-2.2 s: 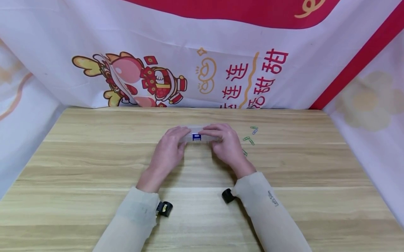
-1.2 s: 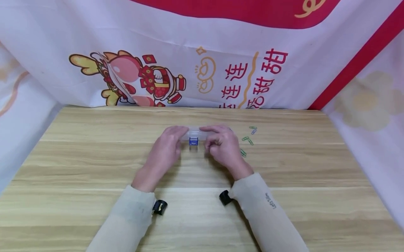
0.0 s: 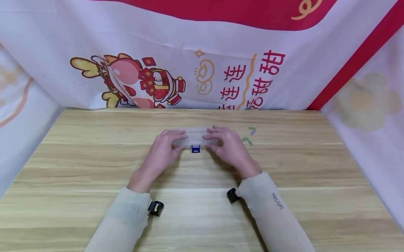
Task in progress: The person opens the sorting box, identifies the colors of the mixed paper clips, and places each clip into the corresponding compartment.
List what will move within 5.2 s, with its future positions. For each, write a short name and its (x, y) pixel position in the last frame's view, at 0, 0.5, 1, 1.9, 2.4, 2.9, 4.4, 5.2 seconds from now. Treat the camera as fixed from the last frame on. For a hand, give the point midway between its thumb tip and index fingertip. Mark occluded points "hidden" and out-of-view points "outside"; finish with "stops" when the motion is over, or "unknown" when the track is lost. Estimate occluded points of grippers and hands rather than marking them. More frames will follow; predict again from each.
left hand: (183, 142) (181, 141) (178, 136) (175, 137) (175, 138) (176, 137) (174, 139) (175, 141)
right hand: (202, 141) (202, 143) (204, 142) (214, 122) (212, 124) (213, 125) (244, 142) (241, 151)

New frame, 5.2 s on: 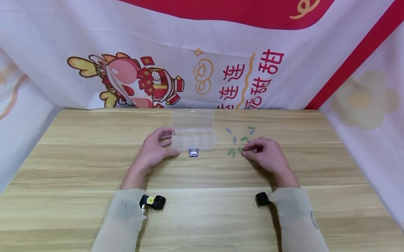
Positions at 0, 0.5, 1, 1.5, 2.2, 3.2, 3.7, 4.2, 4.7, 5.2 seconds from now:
green paper clip: (241, 152) (240, 151) (242, 147) (231, 140) (213, 140) (209, 143) stops
right hand: (240, 150) (241, 149) (241, 145) (230, 139) (213, 140) (212, 142) (222, 138) (242, 140) (246, 145) (239, 149)

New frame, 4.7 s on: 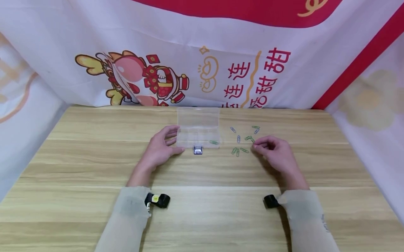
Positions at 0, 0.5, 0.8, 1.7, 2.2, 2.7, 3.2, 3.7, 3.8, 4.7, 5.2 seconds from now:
green paper clip: (244, 150) (244, 150) (244, 149) (245, 147) (245, 147) (245, 146) (245, 147) (248, 141) (246, 139) (215, 135) (214, 140)
right hand: (250, 145) (243, 148) (243, 148) (245, 147) (246, 146) (246, 146) (247, 147) (247, 140) (244, 139) (216, 136) (234, 138)

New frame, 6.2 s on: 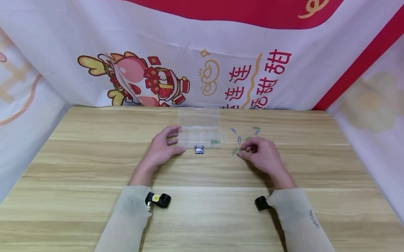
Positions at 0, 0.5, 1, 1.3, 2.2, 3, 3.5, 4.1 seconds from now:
green paper clip: (239, 153) (240, 150) (244, 148) (248, 140) (245, 135) (236, 135) (222, 137) (215, 138)
right hand: (237, 151) (239, 150) (243, 146) (246, 139) (244, 134) (234, 134) (221, 136) (214, 136)

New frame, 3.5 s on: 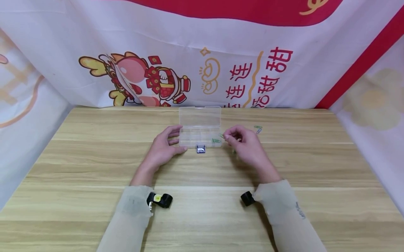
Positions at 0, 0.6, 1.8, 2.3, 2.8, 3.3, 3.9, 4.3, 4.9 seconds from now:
green paper clip: (223, 136) (216, 137) (216, 140) stops
right hand: (222, 136) (215, 135) (215, 137) (215, 137) (216, 137) (217, 138) (250, 138) (253, 141) (254, 142)

